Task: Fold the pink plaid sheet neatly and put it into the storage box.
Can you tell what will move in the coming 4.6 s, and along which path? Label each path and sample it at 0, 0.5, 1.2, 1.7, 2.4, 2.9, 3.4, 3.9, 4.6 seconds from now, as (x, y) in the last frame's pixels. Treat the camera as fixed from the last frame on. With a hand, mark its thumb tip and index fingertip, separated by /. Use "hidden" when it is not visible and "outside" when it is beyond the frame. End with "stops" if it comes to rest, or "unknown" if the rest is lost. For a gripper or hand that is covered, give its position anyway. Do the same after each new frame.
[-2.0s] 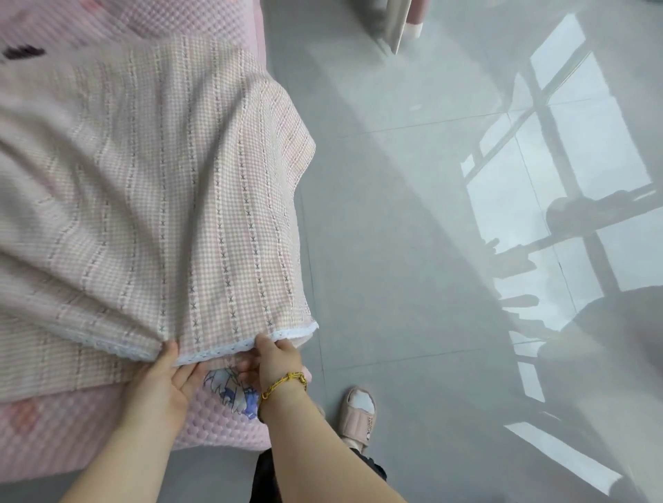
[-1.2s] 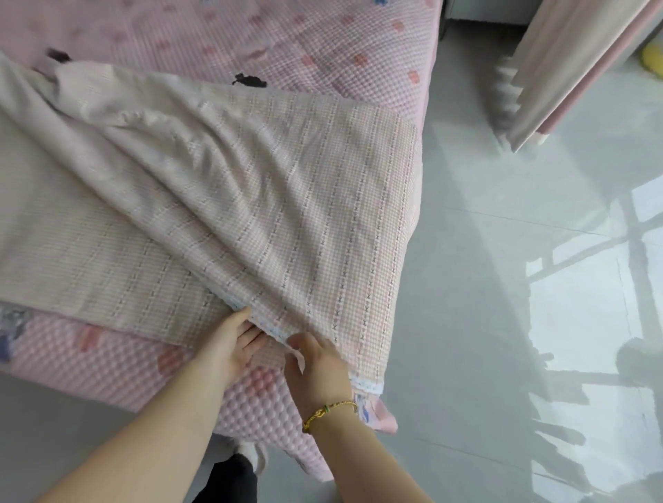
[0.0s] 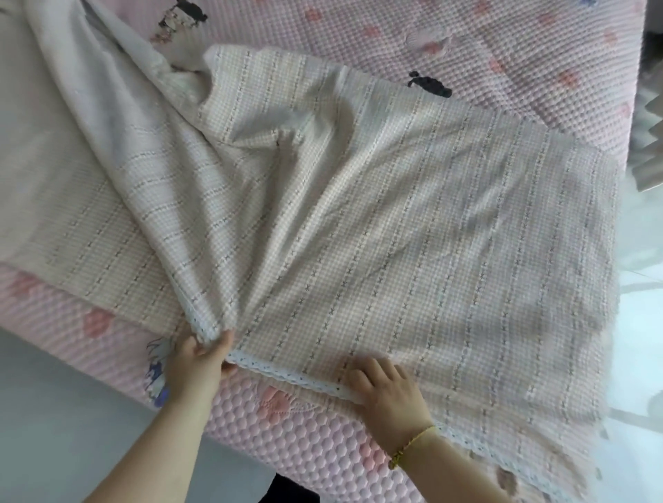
pink plaid sheet: (300, 228) (280, 224) (121, 136) (113, 139) (101, 166) (7, 103) outside outside (10, 108)
left hand: (226, 327)/(224, 330) (200, 284)/(201, 290) (131, 185)/(142, 160) (15, 139)/(41, 150) (26, 243)/(49, 223) outside outside outside outside
right hand: (347, 412)/(348, 381) (318, 401)/(322, 372) (105, 181)/(149, 200) (110, 219)/(117, 232) (116, 340)/(128, 308) outside outside outside outside

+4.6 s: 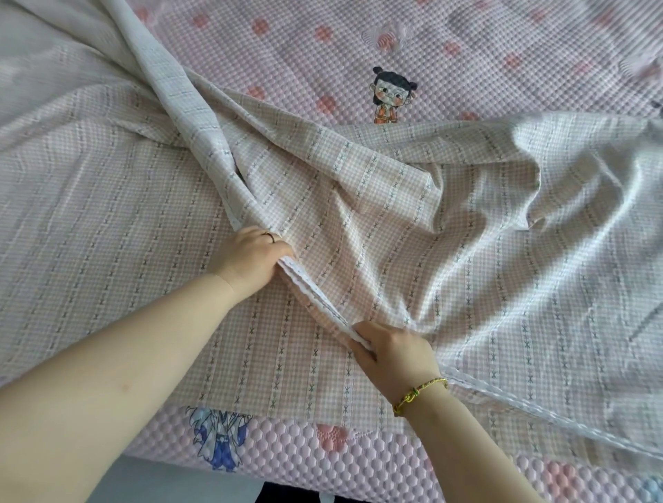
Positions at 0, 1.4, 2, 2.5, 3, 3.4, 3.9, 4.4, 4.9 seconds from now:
pink plaid sheet: (342, 249) (370, 282) (123, 221) (105, 209) (58, 198) (103, 225) (51, 206) outside outside
left hand: (261, 259)/(285, 255) (249, 404)/(269, 389) (106, 268)/(104, 249) (117, 186)/(115, 192) outside/(6, 69) outside outside outside outside
right hand: (346, 338)/(360, 354) (438, 432)/(428, 397) (123, 266)/(131, 252) (86, 236)/(114, 252) (61, 233)/(92, 252) (80, 290)/(96, 291) (4, 299)/outside outside outside

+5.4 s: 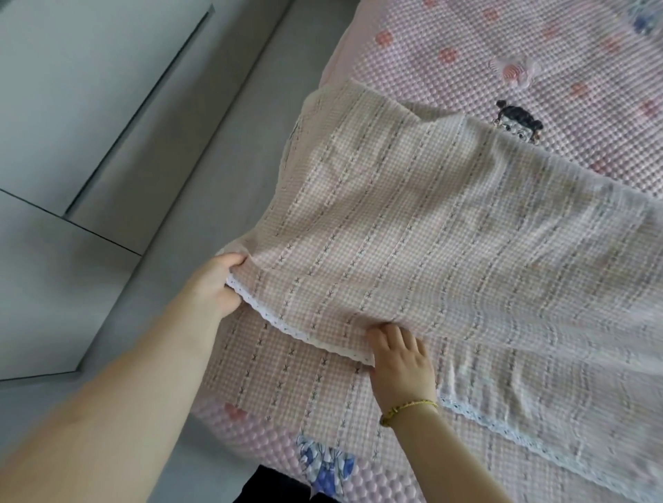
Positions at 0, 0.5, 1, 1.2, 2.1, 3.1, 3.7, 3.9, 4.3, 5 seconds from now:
pink plaid sheet: (445, 280) (424, 289) (347, 271) (301, 264) (368, 285) (523, 284) (533, 288) (532, 281) (527, 285) (625, 344)
left hand: (245, 257)/(257, 255) (206, 315)/(198, 318) (203, 309)/(211, 296) (176, 323)/(184, 300) (199, 287)/(202, 277) (508, 181)/(503, 179) (511, 137)/(483, 151) (482, 171)/(449, 161) (446, 128)/(434, 122) (515, 466)/(525, 413)
right hand: (367, 390)/(367, 352) (381, 416)/(361, 410) (223, 400)/(236, 350) (211, 362)/(211, 353) (264, 357)/(262, 363) (430, 283)/(480, 264) (442, 283)/(459, 272) (446, 282)/(460, 277) (442, 279)/(462, 270) outside

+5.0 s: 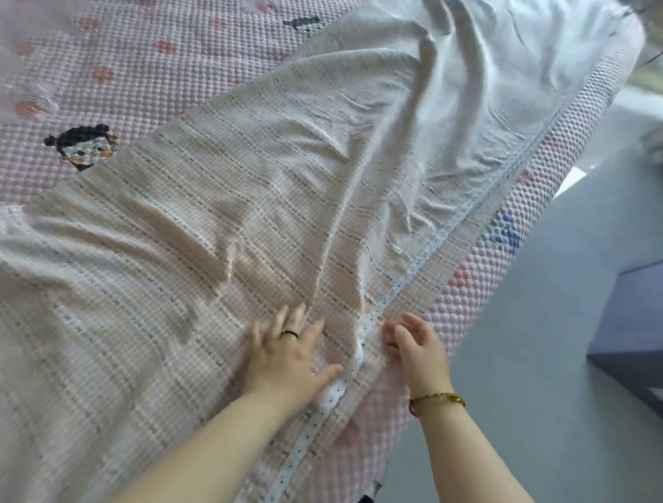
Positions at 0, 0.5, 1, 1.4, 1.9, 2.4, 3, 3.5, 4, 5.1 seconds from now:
pink plaid sheet: (300, 207) (363, 158) (376, 122) (363, 110) (374, 97) (365, 105) (379, 101) (394, 89) (462, 54) outside
left hand: (345, 353)/(323, 309) (396, 307)/(393, 309) (353, 151)/(329, 155) (277, 54)/(264, 60) (288, 54)/(278, 57) (279, 66)/(273, 67) (255, 59)/(233, 52) (360, 106)/(332, 93) (451, 124)/(419, 129) (618, 2)/(573, 12)
right hand: (394, 326)/(397, 310) (431, 254)/(437, 261) (426, 131)/(431, 107) (392, 127)/(396, 113) (392, 115)/(396, 109) (391, 119)/(399, 103) (407, 124)/(414, 119) (417, 111)/(418, 95) (511, 100)/(497, 86) (614, 14)/(604, 25)

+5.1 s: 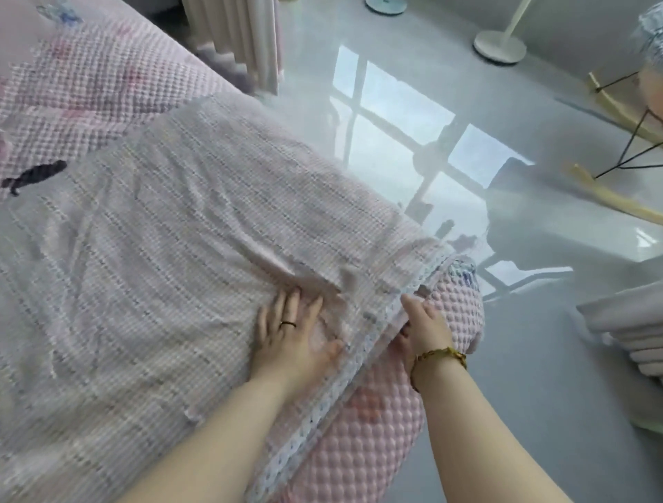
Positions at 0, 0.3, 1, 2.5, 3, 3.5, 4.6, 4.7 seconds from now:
pink plaid sheet: (176, 280) (264, 229) (285, 198) hidden hidden outside outside outside
left hand: (348, 331)/(316, 279) (404, 252)/(344, 218) (388, 247)/(353, 266) unknown
right hand: (395, 293)/(389, 299) (431, 213)/(427, 233) (446, 188)/(428, 181) unknown

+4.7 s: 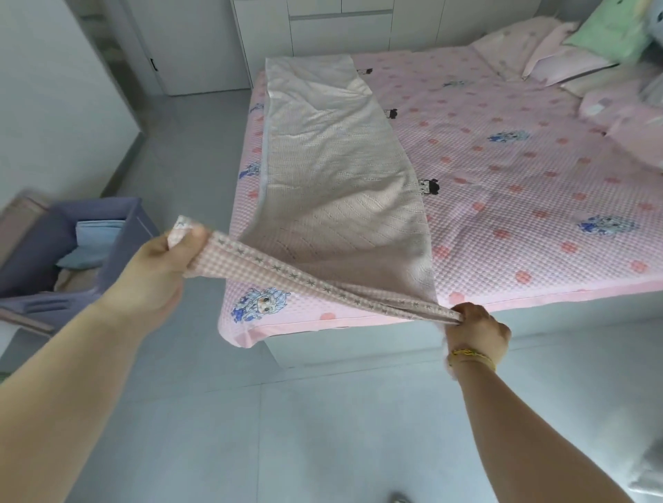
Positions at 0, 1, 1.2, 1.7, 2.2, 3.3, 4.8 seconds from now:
pink plaid sheet: (337, 187) (412, 168) (393, 177) (421, 179) (397, 193) (342, 187) (355, 115)
left hand: (219, 217)/(237, 260) (261, 278)/(266, 294) (264, 297)/(265, 313) (204, 276)/(226, 311) (249, 324)/(270, 332) (275, 266)/(257, 273) (248, 189)/(252, 186)
right hand: (458, 321)/(454, 312) (562, 238)/(554, 212) (560, 266)/(568, 279) (605, 279)/(604, 291) (573, 303)/(573, 318) (437, 244)/(449, 249) (479, 162)/(476, 165)

